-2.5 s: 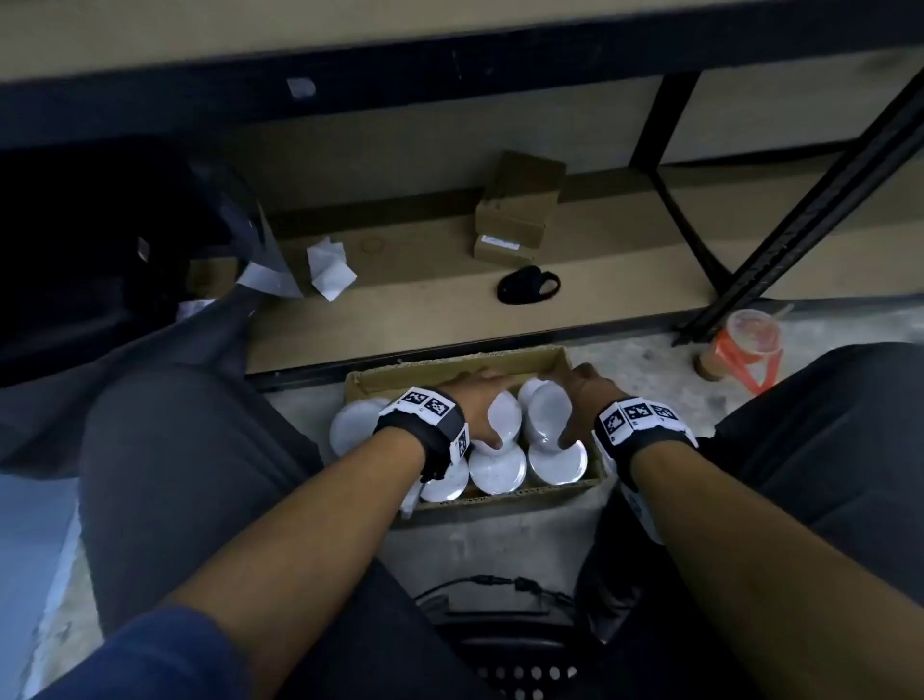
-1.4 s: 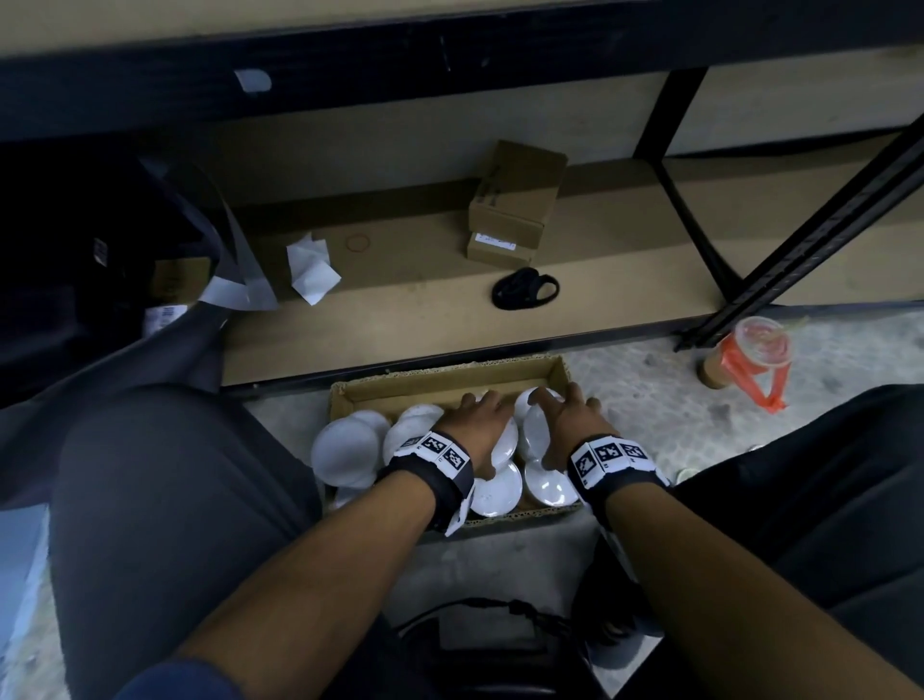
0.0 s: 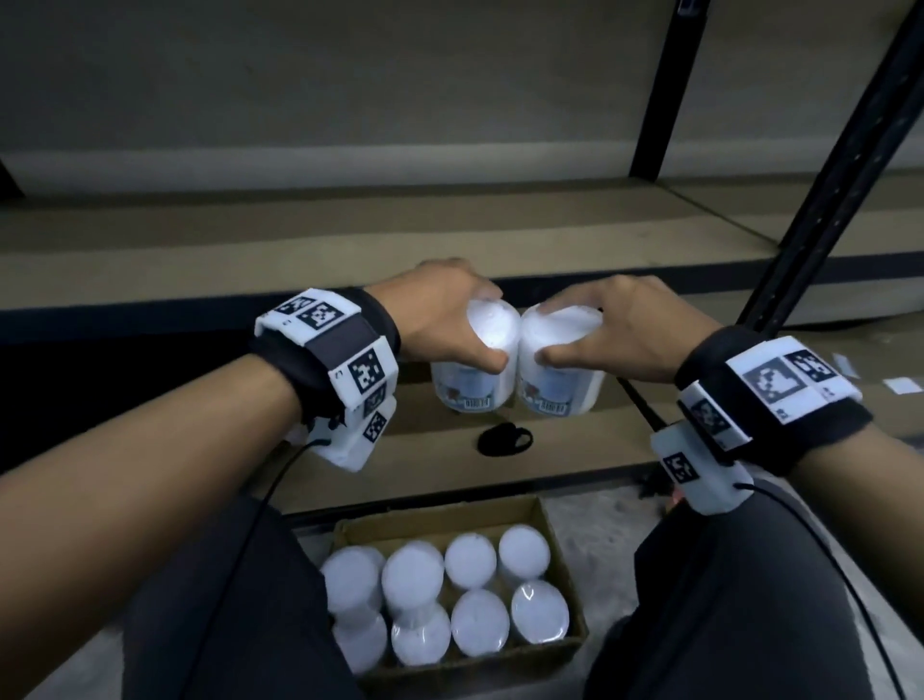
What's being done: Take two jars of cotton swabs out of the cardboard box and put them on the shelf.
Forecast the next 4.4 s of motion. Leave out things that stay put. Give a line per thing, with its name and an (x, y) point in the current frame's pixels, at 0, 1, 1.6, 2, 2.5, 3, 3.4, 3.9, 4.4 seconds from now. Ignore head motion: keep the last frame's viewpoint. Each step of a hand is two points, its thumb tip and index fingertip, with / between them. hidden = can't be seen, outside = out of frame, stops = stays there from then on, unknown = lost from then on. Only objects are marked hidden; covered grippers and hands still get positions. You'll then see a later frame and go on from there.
white cotton swab jar: (476, 361) (490, 244) (492, 246) (489, 242) (486, 225) (484, 207) (486, 200) stops
white cotton swab jar: (560, 364) (565, 251) (559, 247) (557, 243) (544, 226) (536, 207) (531, 200) (531, 198) (533, 193)
left hand: (504, 361)/(494, 320) (513, 219)/(513, 187) (504, 241)/(507, 197) (498, 232)/(506, 192) (486, 220)/(498, 181) (481, 202)/(495, 165) (482, 194)/(494, 156) (482, 191)/(494, 155) (481, 188)/(495, 147)
right hand: (540, 353)/(540, 313) (537, 200)/(556, 198) (559, 231)/(549, 197) (568, 229)/(545, 200) (553, 216)/(535, 190) (545, 195)/(532, 173) (544, 186)/(529, 168) (546, 180)/(527, 167) (551, 181)/(536, 150)

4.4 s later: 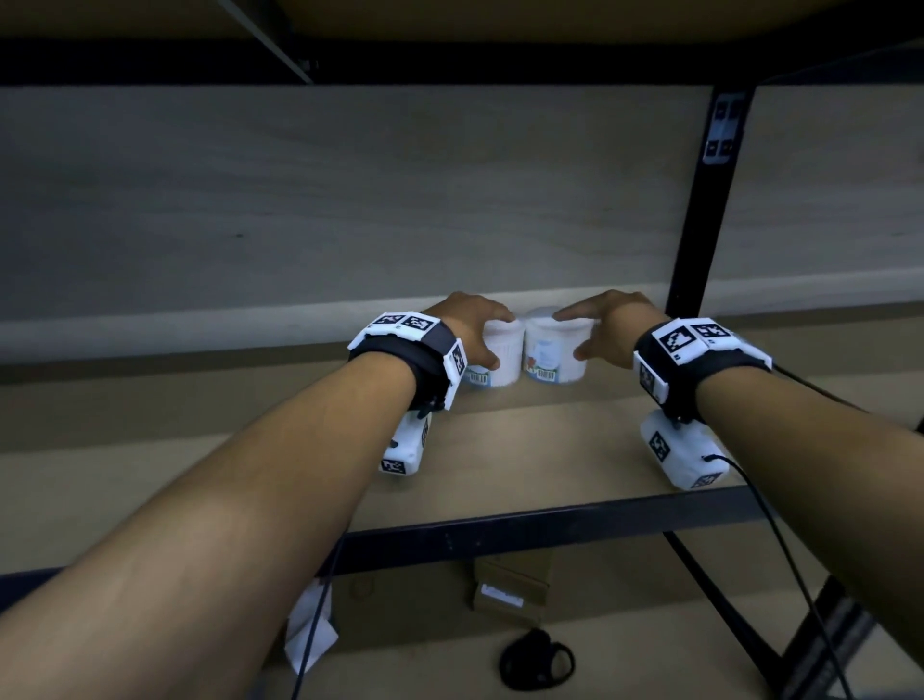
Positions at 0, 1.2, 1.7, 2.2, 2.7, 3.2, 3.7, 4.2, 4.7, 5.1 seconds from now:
white cotton swab jar: (500, 354) (479, 358) stops
white cotton swab jar: (556, 348) (566, 331) stops
left hand: (492, 362)/(508, 311) outside/(432, 620) outside outside outside outside outside outside outside/(261, 650) (276, 544)/(305, 454)
right hand: (579, 350)/(558, 312) outside/(448, 635) outside outside outside outside outside outside outside/(355, 691) (354, 550)/(393, 479)

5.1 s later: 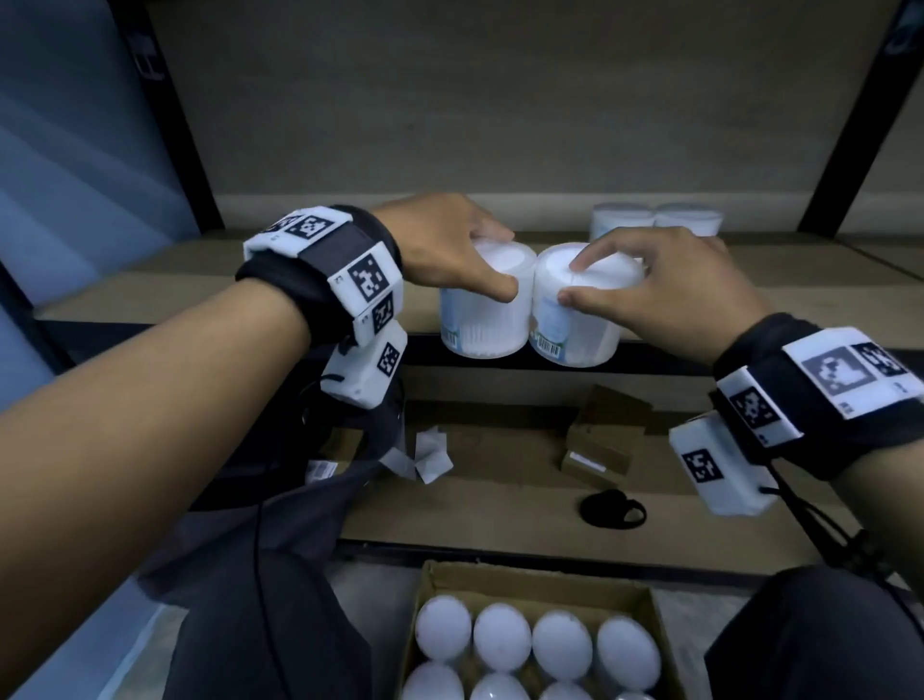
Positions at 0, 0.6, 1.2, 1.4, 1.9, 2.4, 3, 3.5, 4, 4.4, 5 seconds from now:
white cotton swab jar: (485, 302) (483, 288) (479, 291) (480, 292) (481, 293) (487, 277) (494, 258) (500, 250) (504, 248) (505, 248) (493, 231)
white cotton swab jar: (577, 306) (560, 289) (556, 286) (557, 286) (556, 289) (556, 272) (555, 255) (557, 247) stops
left hand: (518, 284)/(519, 250) (507, 271)/(504, 239) (504, 274)/(500, 240) (500, 281)/(502, 246) (498, 270)/(506, 246) (504, 256)/(511, 234) (513, 230)/(515, 209) (514, 224)/(516, 206) (515, 223)/(519, 206) (517, 239)/(521, 200) (552, 271)/(550, 228)
right hand: (564, 293)/(579, 269) (545, 265)/(561, 259) (537, 271)/(553, 257) (546, 277)/(557, 243) (553, 273)/(550, 261) (550, 265)/(556, 249) (554, 245)/(554, 229) (556, 235)/(555, 220) (559, 233)/(556, 218) (561, 243)/(554, 213) (586, 279)/(584, 238)

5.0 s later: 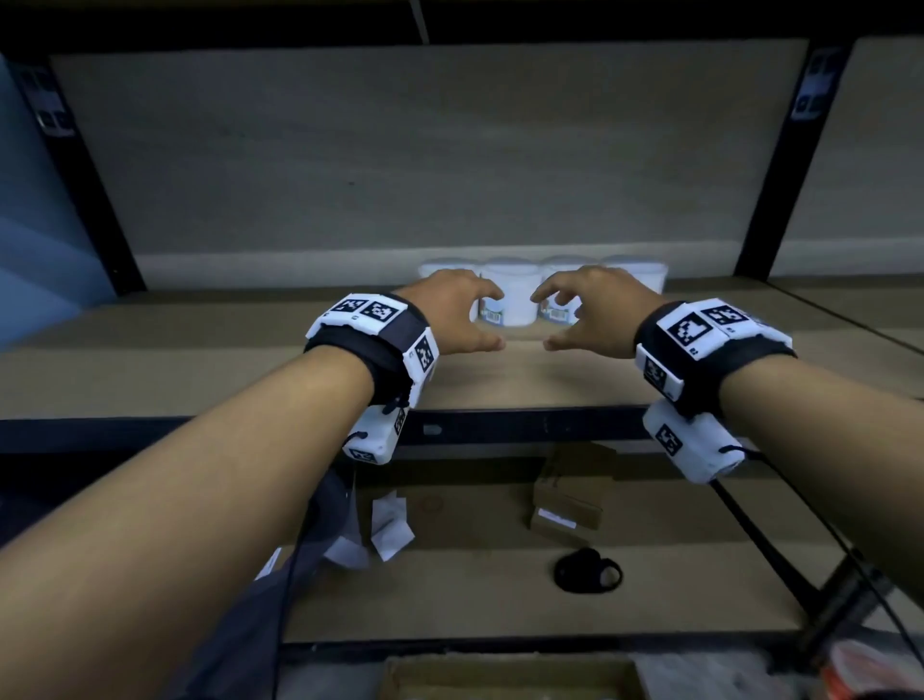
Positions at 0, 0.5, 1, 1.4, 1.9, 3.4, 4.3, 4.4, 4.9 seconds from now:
white cotton swab jar: outside outside outside outside outside outside (571, 677) (574, 666) (588, 574)
white cotton swab jar: outside outside outside outside outside outside (620, 674) (626, 663) (677, 578)
left hand: (503, 337)/(498, 289) (559, 442)/(554, 403) (591, 578)/(586, 532) (600, 648)/(595, 601) outside/(583, 675) outside outside/(574, 636) outside/(577, 626) (614, 596)/(606, 505)
right hand: (540, 343)/(534, 299) (595, 456)/(588, 421) (617, 592)/(610, 556) (635, 660)/(623, 615) outside/(625, 671) outside outside/(616, 615) (621, 693)/(621, 601) (654, 592)/(649, 518)

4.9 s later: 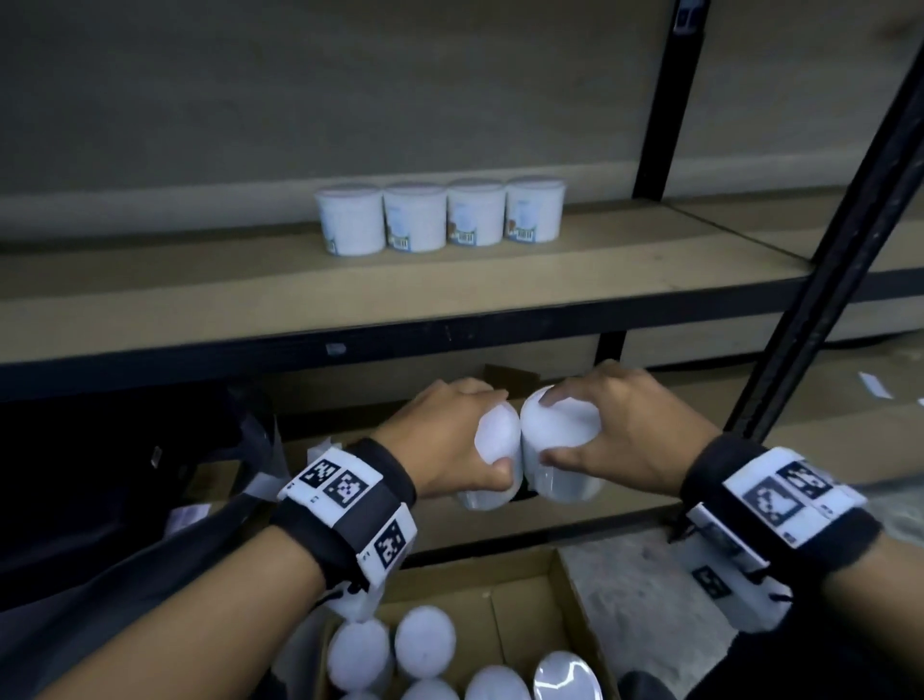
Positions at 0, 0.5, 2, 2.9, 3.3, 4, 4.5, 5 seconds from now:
white cotton swab jar: (489, 456) (509, 302) (506, 258) (501, 253) (500, 243) (496, 236) stops
white cotton swab jar: (562, 443) (613, 289) (587, 254) (576, 249) (567, 240) (556, 230) stops
left hand: (511, 469)/(508, 399) (554, 288)/(529, 273) (545, 229)/(534, 207) (520, 235)/(528, 208) (516, 224)/(519, 202) (510, 217)/(514, 195) (507, 213)/(510, 196) (506, 229)/(510, 192)
right hand: (542, 457)/(542, 402) (583, 263)/(590, 241) (568, 224)/(568, 219) (583, 238)/(565, 217) (574, 235)/(559, 211) (569, 225)/(552, 205) (565, 224)/(551, 203) (568, 235)/(554, 201)

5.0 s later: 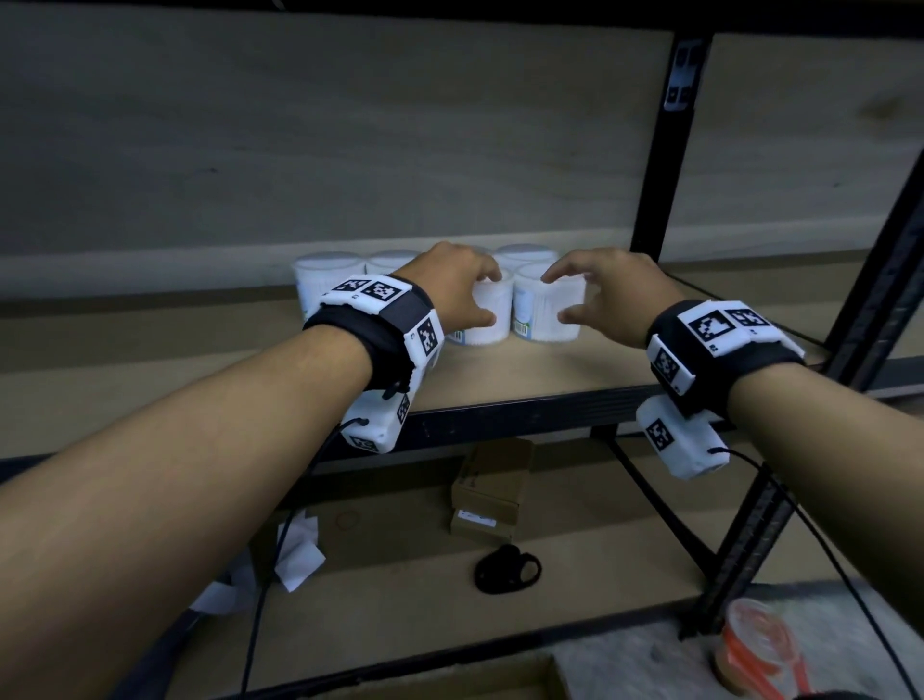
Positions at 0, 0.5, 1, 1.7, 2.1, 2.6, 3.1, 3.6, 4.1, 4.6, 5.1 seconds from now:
white cotton swab jar: hidden outside outside outside outside outside outside outside outside outside (179, 497)
white cotton swab jar: hidden outside outside outside outside outside outside outside outside (387, 660) (378, 458)
left hand: (492, 311)/(497, 270) (466, 366)/(467, 320) (399, 574)/(393, 535) outside outside outside outside outside outside/(355, 640) (346, 629)/(336, 517) (333, 399)/(320, 328)
right hand: (561, 317)/(545, 280) (517, 387)/(516, 351) (429, 565)/(425, 525) outside/(384, 685) outside outside outside outside/(390, 696) outside/(397, 637) (364, 643)/(381, 536) (349, 394)/(390, 342)

